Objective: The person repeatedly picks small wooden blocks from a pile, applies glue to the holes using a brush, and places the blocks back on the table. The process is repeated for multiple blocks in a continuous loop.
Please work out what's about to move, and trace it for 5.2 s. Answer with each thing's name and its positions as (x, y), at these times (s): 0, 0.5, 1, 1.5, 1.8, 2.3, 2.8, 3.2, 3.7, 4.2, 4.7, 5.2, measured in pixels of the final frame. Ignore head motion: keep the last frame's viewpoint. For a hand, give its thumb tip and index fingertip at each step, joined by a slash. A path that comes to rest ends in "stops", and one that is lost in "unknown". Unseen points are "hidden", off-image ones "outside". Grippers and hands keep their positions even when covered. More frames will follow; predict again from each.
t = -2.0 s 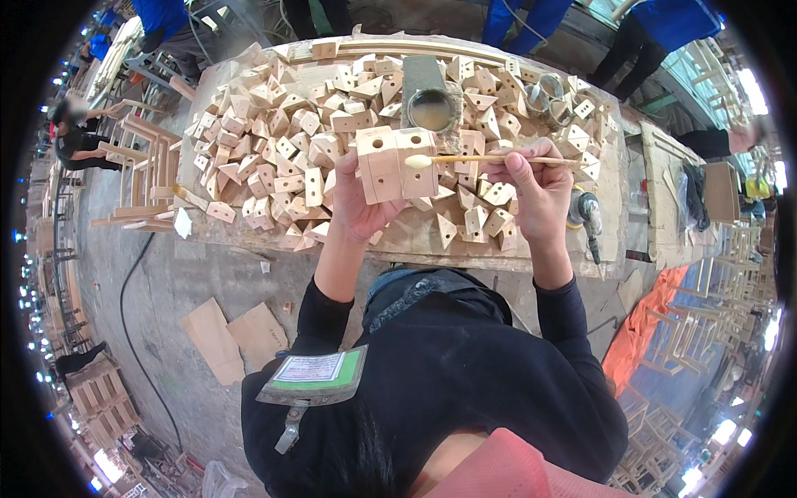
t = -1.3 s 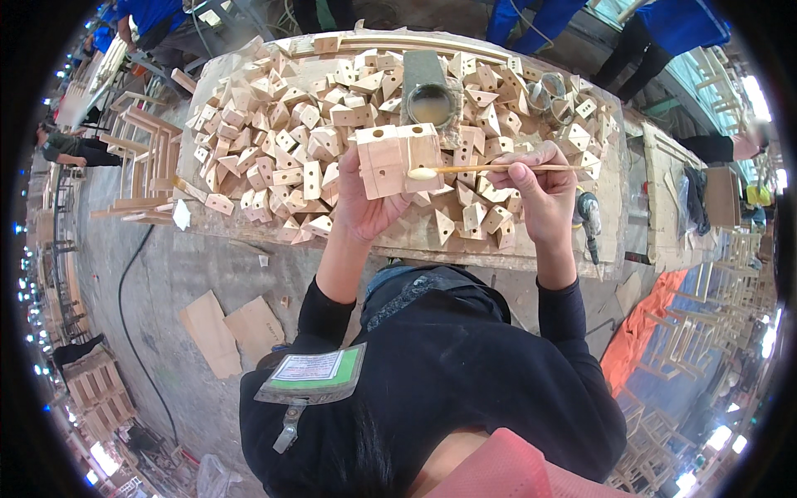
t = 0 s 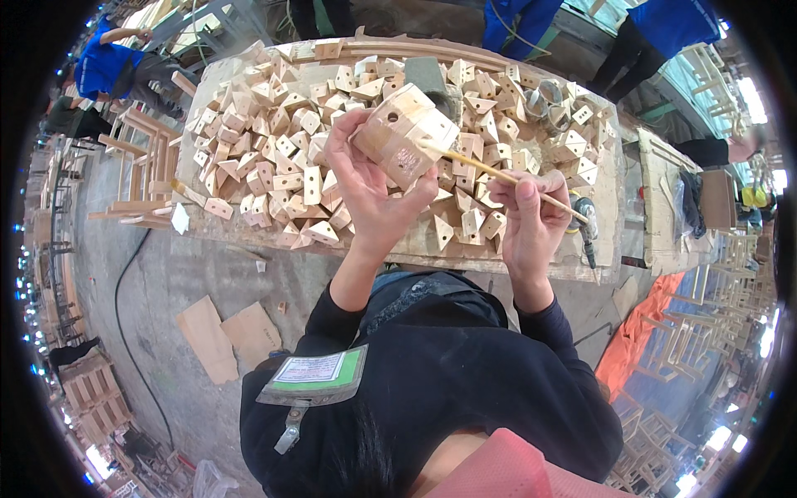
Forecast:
glue brush with thin wooden handle: (502, 176) (498, 159) (481, 160) (569, 168) (595, 204) hidden hidden hidden (598, 215) (576, 207) stops
pair of drilled wooden corner blocks: (405, 134) (392, 131) (377, 109) (382, 35) (383, 47) hidden hidden hidden hidden hidden hidden hidden
drilled triangular wooden block: hidden hidden hidden hidden (503, 192) (503, 192) (503, 192) (495, 191) (537, 185) (525, 182) (520, 182) (518, 195)
drilled triangular wooden block: hidden hidden hidden hidden hidden hidden (598, 151) (616, 162) (575, 185) (547, 182) (542, 182) (544, 205)
left hand: (432, 171)/(362, 112) (413, 174)/(344, 113) (393, 142)/(333, 98) (399, 32)/(368, 34) (402, 49)/(367, 42) (414, 14)/outside (501, 206)/(493, 183) (497, 205)/(484, 186) (527, 175)/(537, 171) (512, 178)/(526, 170) (505, 180)/(517, 168) (506, 186)/(518, 183)
right hand: (522, 185)/(529, 190) (507, 171)/(520, 173) (487, 177)/(502, 177) (575, 179)/(580, 177) (605, 220)/(606, 216) (656, 202)/(648, 194) (591, 156)/(599, 144) (614, 175)/(624, 171) (575, 207)/(583, 192) (549, 207)/(556, 182) (548, 203)/(553, 182) (549, 219)/(554, 187)

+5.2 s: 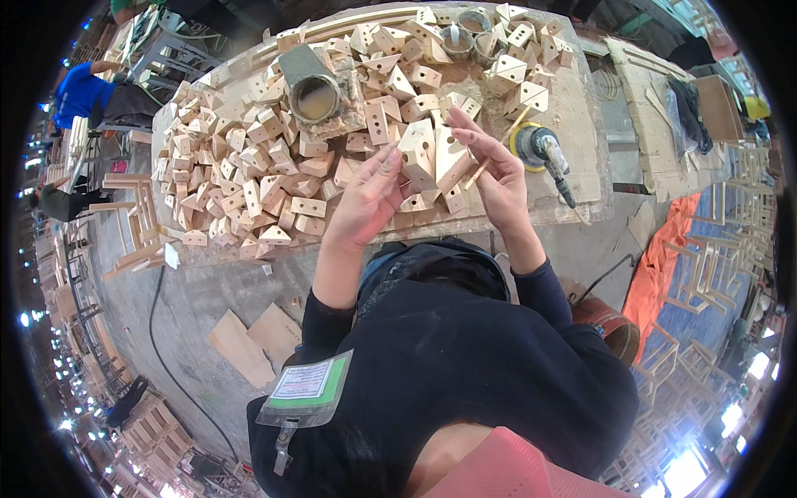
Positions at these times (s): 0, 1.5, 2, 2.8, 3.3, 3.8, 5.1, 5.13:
glue brush with thin wooden handle: (496, 148) (569, 175) (566, 134) hidden hidden (401, 175) (323, 184) (323, 185)
air sander with yellow pad: (539, 149) (542, 150) (537, 154) (546, 166) (543, 158) stops
drilled triangular wooden block: (417, 154) (502, 186) (493, 185) (493, 187) (431, 188) (347, 177) (271, 195) (268, 197)
drilled triangular wooden block: (453, 157) (518, 181) (505, 183) (504, 182) (443, 196) (364, 162) (288, 179) (285, 181)
left hand: (392, 152)/(414, 140) (502, 206)/(517, 163) (496, 203)/(497, 167) (504, 199)/(491, 164) (450, 220)/(433, 174) (353, 202)/(350, 156) (251, 210)/(272, 172) (251, 210)/(271, 171)
right hand: (468, 171)/(455, 133) (550, 164)/(566, 136) (531, 155)/(547, 132) (538, 173)/(558, 146) (511, 164)/(529, 138) (366, 172)/(372, 145) (297, 200)/(289, 166) (308, 190)/(301, 154)

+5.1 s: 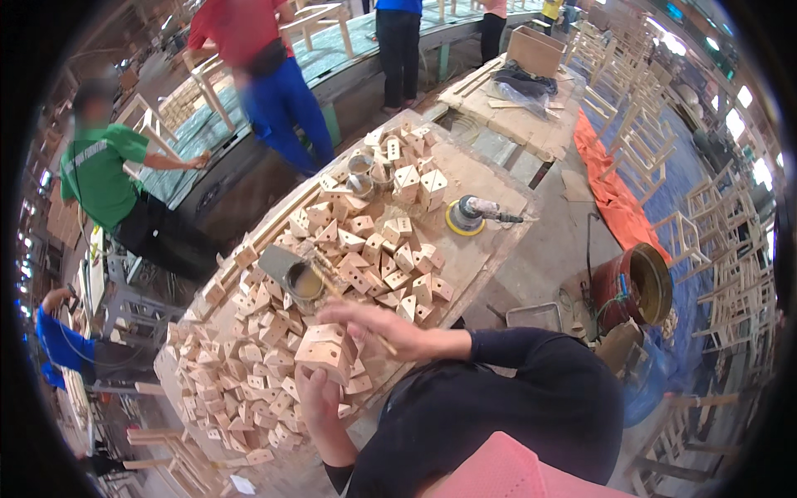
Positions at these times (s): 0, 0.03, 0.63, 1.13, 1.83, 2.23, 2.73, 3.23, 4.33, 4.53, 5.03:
glue brush with thin wooden handle: (361, 316) (362, 317) (344, 254) (343, 254) (346, 250) (345, 249) (326, 290) (327, 299) (337, 301) (329, 290) (330, 319)
drilled triangular wooden block: (323, 356) (320, 360) (282, 368) (267, 371) (267, 364) (270, 359) (268, 367) (262, 373) (268, 372) (266, 369) (236, 365)
drilled triangular wooden block: (329, 336) (327, 340) (301, 342) (293, 349) (293, 341) (296, 334) (302, 337) (298, 340) (293, 330) (277, 325) (276, 345)
left hand: (316, 370)/(311, 341) (315, 371)/(309, 342) (287, 361)/(286, 337) (265, 369)/(279, 338) (266, 360)/(276, 331) (272, 357)/(276, 330) (255, 367)/(285, 318) (252, 372)/(279, 320) (254, 364)/(277, 321) (272, 360)/(267, 331) (297, 340)/(236, 348)
right hand: (350, 339)/(330, 317) (353, 327)/(333, 305) (337, 259)/(342, 254) (341, 250)/(340, 251) (353, 244)/(352, 245) (353, 242)/(352, 246) (332, 277)/(335, 279) (336, 287)/(341, 282) (344, 286)/(349, 281) (344, 278)/(351, 277) (345, 323)/(348, 315)

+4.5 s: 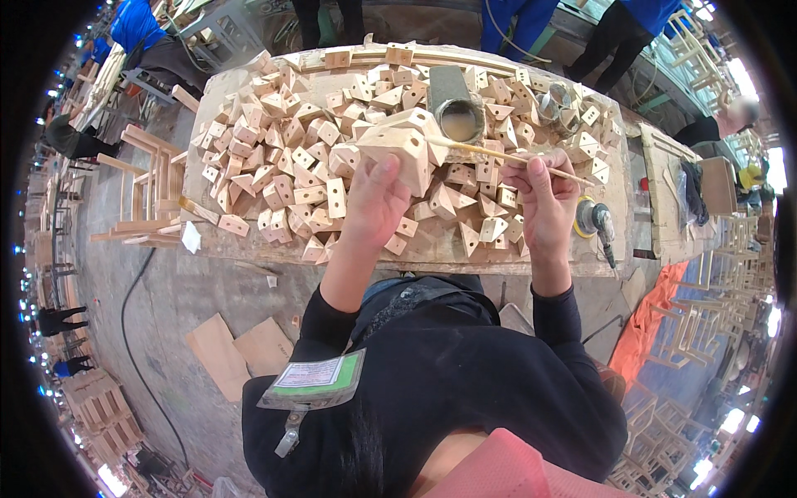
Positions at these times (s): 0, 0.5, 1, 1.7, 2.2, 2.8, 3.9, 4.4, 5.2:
glue brush with thin wooden handle: (506, 156) (493, 179) (481, 187) (480, 175) (528, 168) (563, 182) (419, 108) (379, 169) (418, 190)
drilled triangular wooden block: (392, 158) (381, 123) (377, 122) (370, 118) (341, 65) (367, 46) (374, 56) stops
drilled triangular wooden block: (417, 132) (409, 147) (410, 143) (404, 140) (355, 59) (377, 46) hidden hidden hidden
drilled triangular wooden block: hidden hidden hidden hidden hidden hidden hidden (263, 195) (294, 180)
left hand: (380, 156)/(392, 128) (433, 163)/(362, 111) (428, 161)/(350, 111) (415, 169)/(336, 112) (344, 70)/(331, 67) (386, 46)/(357, 40) (303, 120)/(307, 101) (285, 195)/(265, 184) (286, 193)/(279, 172)
right hand: (533, 162)/(536, 168) (501, 197)/(515, 194) (503, 198)/(515, 194) (492, 194)/(507, 192) (531, 185)/(539, 188) (568, 196)/(573, 201) (437, 124)/(416, 121) (351, 167)/(347, 154) (377, 168)/(366, 153)

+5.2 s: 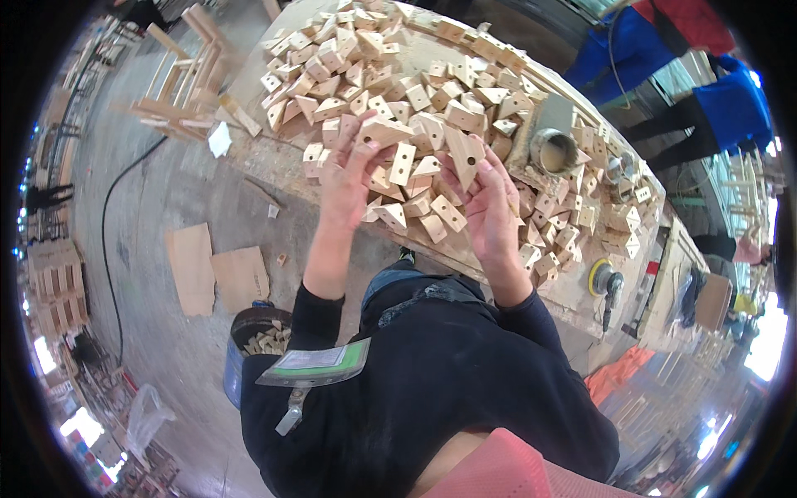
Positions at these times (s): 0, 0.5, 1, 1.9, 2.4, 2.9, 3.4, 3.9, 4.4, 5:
glue brush with thin wooden handle: (511, 202) hidden hidden (620, 287) (609, 289) (626, 289) (611, 281) (581, 268) (567, 251) (585, 248)
air sander with yellow pad: (606, 283) (606, 283) (607, 281) (590, 292) (584, 296) (607, 282) stops
drilled triangular wooden block: (384, 132) (552, 214) (572, 281) (563, 290) (562, 290) (580, 291) (585, 259) (567, 212) (549, 199) (501, 205)
drilled triangular wooden block: (463, 156) (572, 219) (571, 253) (569, 283) (568, 285) (587, 289) (592, 265) (577, 240) (564, 216) (525, 206)
left hand: (372, 142)/(370, 116) (558, 227)/(542, 184) (577, 300)/(583, 263) (559, 303)/(574, 274) (559, 304)/(574, 275) (581, 309)/(586, 275) (590, 274)/(591, 240) (567, 230)/(571, 197) (536, 219)/(537, 175) (501, 196)/(516, 185)
right hand: (485, 163)/(472, 141) (555, 247)/(589, 219) (602, 296)/(624, 282) (597, 298)/(610, 282) (590, 300)/(602, 283) (604, 287)/(624, 278) (589, 284)/(594, 262) (575, 259)/(591, 233) (547, 236)/(568, 218) (583, 221)/(587, 191)

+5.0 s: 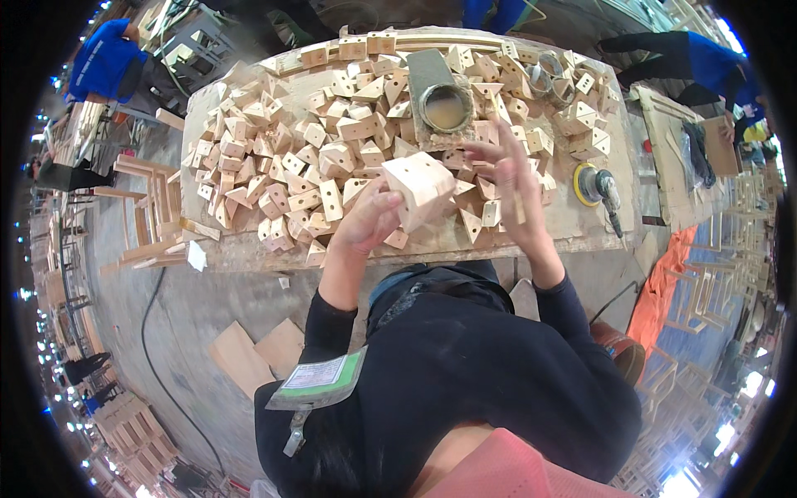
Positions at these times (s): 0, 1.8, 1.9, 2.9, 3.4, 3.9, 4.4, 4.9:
glue brush with thin wooden handle: (514, 187) (497, 124) (497, 125) (483, 151) (481, 136) (492, 160) (482, 179) (471, 202)
drilled triangular wooden block: (407, 195) (364, 167) (364, 167) (369, 161) (370, 169) (380, 169) (349, 142) (348, 143)
drilled triangular wooden block: (431, 182) (393, 160) (394, 159) (404, 154) (409, 161) (412, 147) (383, 163) (384, 159)
left hand: (392, 191)/(419, 165) (338, 167)/(374, 148) (339, 163)/(379, 146) (333, 154)/(395, 129) (326, 158)/(406, 138) (348, 167)/(378, 134) (409, 176)/(330, 129) (405, 183)/(318, 135)
right hand: (493, 162)/(486, 128) (512, 124)/(505, 125) (513, 127)/(505, 128) (498, 146)/(501, 144) (497, 141)/(502, 135) (510, 154)/(517, 154) (488, 191)/(504, 187) (482, 207)/(497, 201)

